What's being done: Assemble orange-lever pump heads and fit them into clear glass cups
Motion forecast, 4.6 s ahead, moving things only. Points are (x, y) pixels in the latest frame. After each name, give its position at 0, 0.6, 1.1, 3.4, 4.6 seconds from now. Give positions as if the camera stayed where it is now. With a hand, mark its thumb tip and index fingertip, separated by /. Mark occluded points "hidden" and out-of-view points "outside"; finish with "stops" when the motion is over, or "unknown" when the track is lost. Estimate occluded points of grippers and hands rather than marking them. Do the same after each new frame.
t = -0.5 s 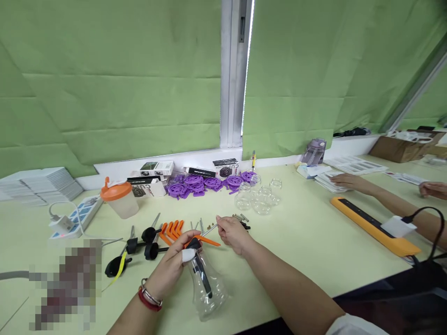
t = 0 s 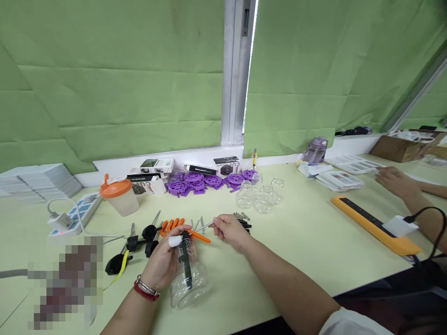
clear glass cup: (189, 279) (185, 281) (163, 274) (209, 230) (209, 238)
black pump tube: (187, 270) (184, 270) (167, 264) hidden hidden
right hand: (212, 217)/(212, 226) (211, 218)/(214, 226) (211, 225)/(210, 223) (215, 245)/(214, 217) (220, 248)/(210, 233)

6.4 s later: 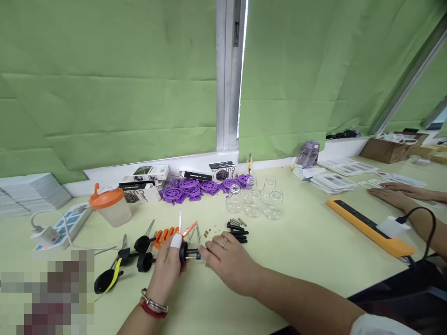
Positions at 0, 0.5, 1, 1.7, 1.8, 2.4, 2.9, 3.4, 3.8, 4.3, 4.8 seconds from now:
black pump head with metal spout: (184, 251) (203, 253) stops
orange lever: (189, 230) (210, 279) (214, 276) (214, 275) (212, 274) (214, 274) stops
black pump tube: (198, 254) (225, 253) (219, 250) (217, 249) (217, 248) (217, 248) (217, 247) stops
left hand: (179, 234)/(186, 243) (209, 264)/(208, 246) (214, 251)/(209, 258) (212, 251)/(201, 251) (213, 251)/(202, 255) (214, 249)/(206, 249) stops
right hand: (210, 264)/(199, 248) (231, 255)/(222, 255) (224, 251)/(221, 245) (221, 250)/(219, 242) (221, 250)/(220, 242) (221, 249)/(217, 240) stops

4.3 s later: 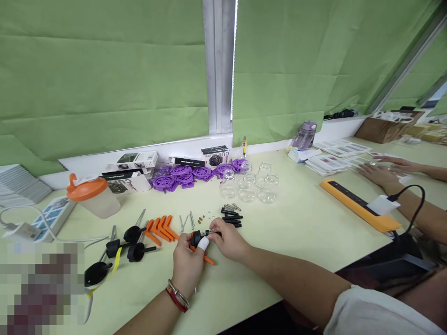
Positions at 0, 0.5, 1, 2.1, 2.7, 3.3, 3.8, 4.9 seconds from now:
black pump head with metal spout: (196, 238) (195, 238) (196, 238) (190, 241) (187, 247) (169, 249) stops
orange lever: (208, 260) (208, 260) (208, 260) (198, 266) (196, 268) (163, 259) stops
black pump tube: (212, 233) (212, 233) (212, 233) (217, 237) (223, 239) (230, 237) (221, 237) (227, 236)
left hand: (207, 237)/(198, 237) (207, 237)/(198, 237) (207, 237)/(198, 237) (201, 238)/(192, 234) (189, 246)/(188, 239) (212, 242)/(217, 247) (203, 240)/(209, 247) (201, 233)/(210, 227)
right hand: (211, 235)/(212, 231) (211, 235)/(212, 230) (210, 235)/(212, 231) (213, 238)/(213, 229) (224, 237)/(221, 239) (231, 233)/(230, 238) (223, 238)/(224, 237) (226, 205)/(220, 199)

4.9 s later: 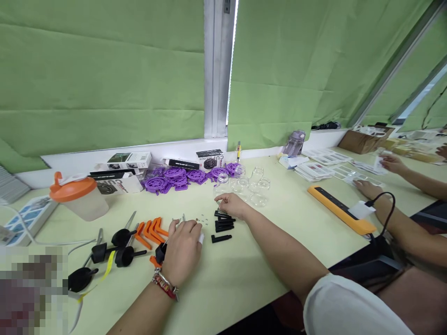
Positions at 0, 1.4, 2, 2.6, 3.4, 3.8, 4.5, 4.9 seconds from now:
black pump head with metal spout: (161, 252) (161, 252) (161, 252) (161, 252) (162, 254) (162, 255) (177, 257) (177, 253)
orange lever: (154, 262) (154, 262) (154, 262) (154, 262) (170, 263) (177, 263) (183, 279) (178, 273)
left hand: (195, 235)/(203, 230) (196, 237)/(204, 234) (196, 237)/(204, 235) (196, 237)/(204, 235) (179, 233)/(192, 224) (161, 262)/(161, 256) (179, 253)/(181, 256) (169, 250)/(169, 257)
right hand: (220, 208)/(214, 202) (231, 209)/(230, 209) (226, 209)/(223, 214) (227, 209)/(226, 213) (225, 210)/(218, 214) (210, 225)/(202, 224) (187, 252)/(191, 250) (187, 253)/(192, 251)

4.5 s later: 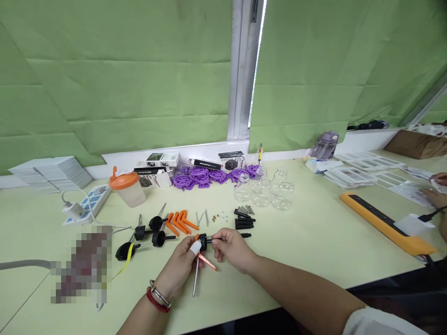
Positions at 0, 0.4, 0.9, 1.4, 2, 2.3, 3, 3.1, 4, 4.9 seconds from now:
black pump head with metal spout: (203, 242) (202, 239) (203, 244) (210, 268) (184, 237) (189, 235) (226, 199) (226, 199) (179, 224) (159, 217)
orange lever: (207, 262) (202, 255) (203, 272) (190, 296) (183, 263) (190, 258) hidden hidden (183, 202) (183, 202)
left hand: (204, 240)/(205, 243) (195, 236)/(195, 243) (213, 252)/(210, 251) (213, 284)/(212, 284) (191, 246)/(193, 234) (192, 245)/(195, 230) unknown
right hand: (210, 241)/(213, 240) (210, 242)/(214, 241) (208, 247)/(212, 250) (204, 251)/(209, 252) (201, 225)/(200, 229) (198, 233)/(198, 240) (231, 204)/(229, 208) (232, 204)/(230, 208) (203, 243)/(196, 229) (217, 228)/(211, 217)

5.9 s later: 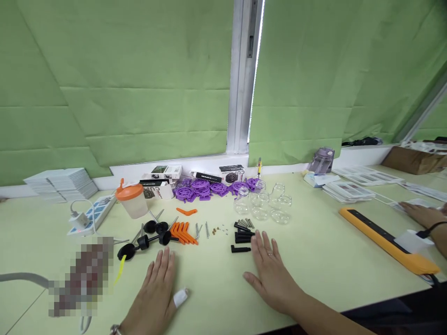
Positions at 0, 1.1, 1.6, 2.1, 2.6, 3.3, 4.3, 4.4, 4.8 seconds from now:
black pump head with metal spout: (162, 227) (162, 227) (165, 228) (165, 225) (191, 218) (190, 234) (184, 236) (188, 239) (193, 240)
left hand: (178, 287)/(176, 254) (180, 294)/(176, 261) (160, 225)/(164, 220) (158, 225)/(163, 220) (180, 217)/(180, 216) (196, 232)/(197, 227) (192, 231)/(191, 235) (193, 231)/(194, 237) (198, 232)/(198, 239)
right hand: (248, 270)/(251, 238) (255, 264)/(264, 239) (268, 251)/(266, 238) (266, 250)/(263, 242) (254, 239)/(252, 220) (220, 228)/(219, 236) (223, 222)/(223, 224) (226, 225)/(227, 227) (226, 230)/(228, 232)

